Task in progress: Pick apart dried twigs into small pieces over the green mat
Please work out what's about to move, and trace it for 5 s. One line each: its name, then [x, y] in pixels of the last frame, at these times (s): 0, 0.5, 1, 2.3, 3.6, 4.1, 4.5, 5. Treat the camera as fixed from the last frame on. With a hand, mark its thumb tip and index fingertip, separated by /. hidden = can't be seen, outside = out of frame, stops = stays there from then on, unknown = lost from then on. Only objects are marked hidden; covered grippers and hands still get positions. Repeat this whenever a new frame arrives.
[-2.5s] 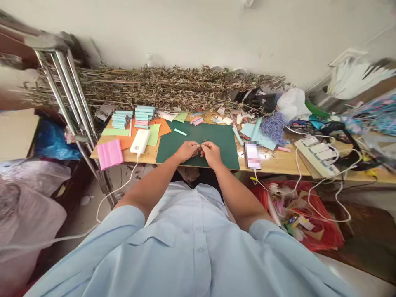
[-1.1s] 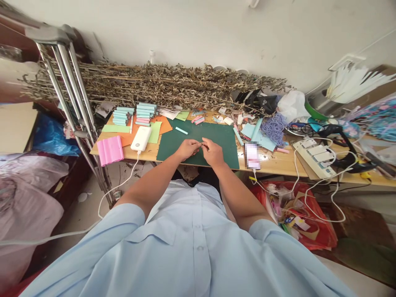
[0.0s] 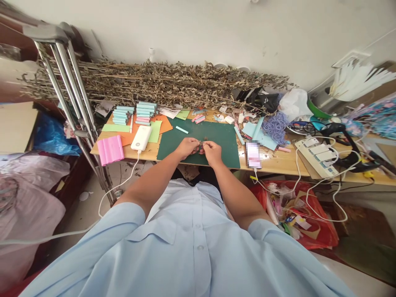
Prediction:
small bunch of dried twigs and leaves: [201, 147] [200, 144] [200, 145] [199, 144] [198, 144] [198, 143] [197, 143] [197, 136]
right hand: [203, 142]/[202, 144] [202, 144]/[198, 142] [203, 144]/[198, 143] [202, 143]/[197, 142] [201, 142]/[196, 141] [215, 134]/[217, 126] [208, 138]/[210, 127] [215, 125]/[213, 111]

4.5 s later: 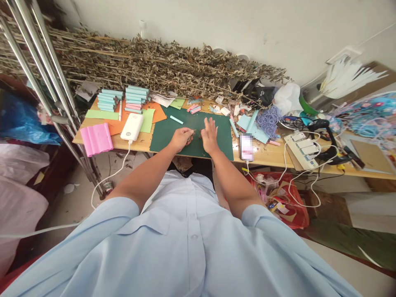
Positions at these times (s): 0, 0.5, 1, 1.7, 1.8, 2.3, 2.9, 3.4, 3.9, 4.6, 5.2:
small bunch of dried twigs and leaves: [192, 134] [192, 126] [192, 119] [194, 133] [194, 133] [197, 136] [196, 135] [197, 134] [198, 137] [193, 137] [197, 136]
right hand: [204, 129]/[206, 118] [212, 115]/[210, 100] [197, 122]/[194, 108] [196, 131]/[193, 128] [197, 133]/[193, 130] [198, 133]/[195, 133] [197, 134]/[194, 132] [199, 135]/[196, 133] [202, 133]/[198, 134] [196, 136]/[191, 134] [198, 136]/[194, 134]

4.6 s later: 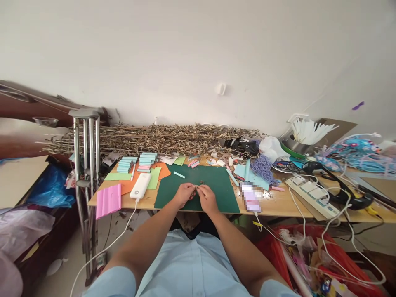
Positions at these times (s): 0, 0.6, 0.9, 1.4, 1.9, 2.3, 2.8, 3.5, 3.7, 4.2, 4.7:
right hand: [199, 188]/[194, 186] [201, 188]/[197, 186] [200, 188]/[197, 183] [202, 189]/[198, 188] [203, 184]/[202, 186] [199, 188]/[197, 185] [202, 185]/[200, 185] [200, 184]/[199, 184] [198, 187]/[196, 185] [200, 187]/[197, 186] [201, 187]/[199, 188]

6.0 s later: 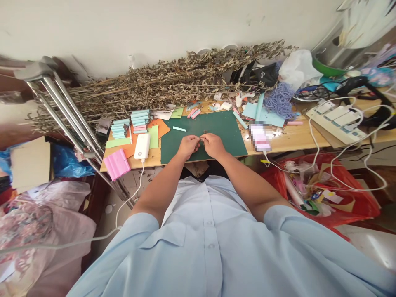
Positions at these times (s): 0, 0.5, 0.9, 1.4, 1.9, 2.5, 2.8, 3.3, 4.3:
right hand: [202, 139]/[199, 140] [203, 136]/[201, 137] [203, 139]/[198, 138] [208, 136]/[204, 132] [197, 145]/[193, 144] [200, 137]/[199, 139] [201, 140]/[200, 141] [201, 135]/[201, 137] [201, 136]/[201, 136]

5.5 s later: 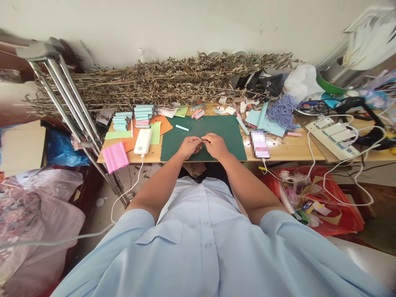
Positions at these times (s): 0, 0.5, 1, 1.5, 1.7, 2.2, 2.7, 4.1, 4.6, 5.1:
right hand: [204, 141]/[199, 140] [204, 137]/[204, 138] [204, 140]/[199, 139] [205, 140]/[200, 139] [204, 138]/[202, 137] [204, 140]/[199, 139] [205, 140]/[200, 140] [206, 137]/[205, 137] [205, 140]/[201, 140] [211, 136]/[206, 134]

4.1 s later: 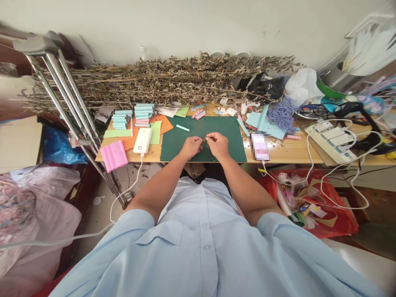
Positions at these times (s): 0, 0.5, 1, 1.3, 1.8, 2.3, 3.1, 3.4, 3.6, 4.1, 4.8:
left hand: [202, 142]/[203, 144] [203, 140]/[203, 143] [202, 134]/[202, 141] [201, 134]/[202, 141] [201, 133]/[202, 139] [202, 134]/[203, 140] [203, 140]/[202, 143] [203, 141]/[202, 144] [203, 141]/[202, 144] [203, 139]/[202, 143] [203, 142]/[202, 145]
right hand: [207, 138]/[205, 137] [206, 141]/[202, 141] [211, 137]/[206, 135] [212, 136]/[207, 133] [200, 146]/[196, 145] [201, 140]/[201, 141] [205, 141]/[202, 142] [203, 140]/[202, 141] [203, 139]/[203, 141] [203, 141]/[199, 139] [206, 138]/[203, 138]

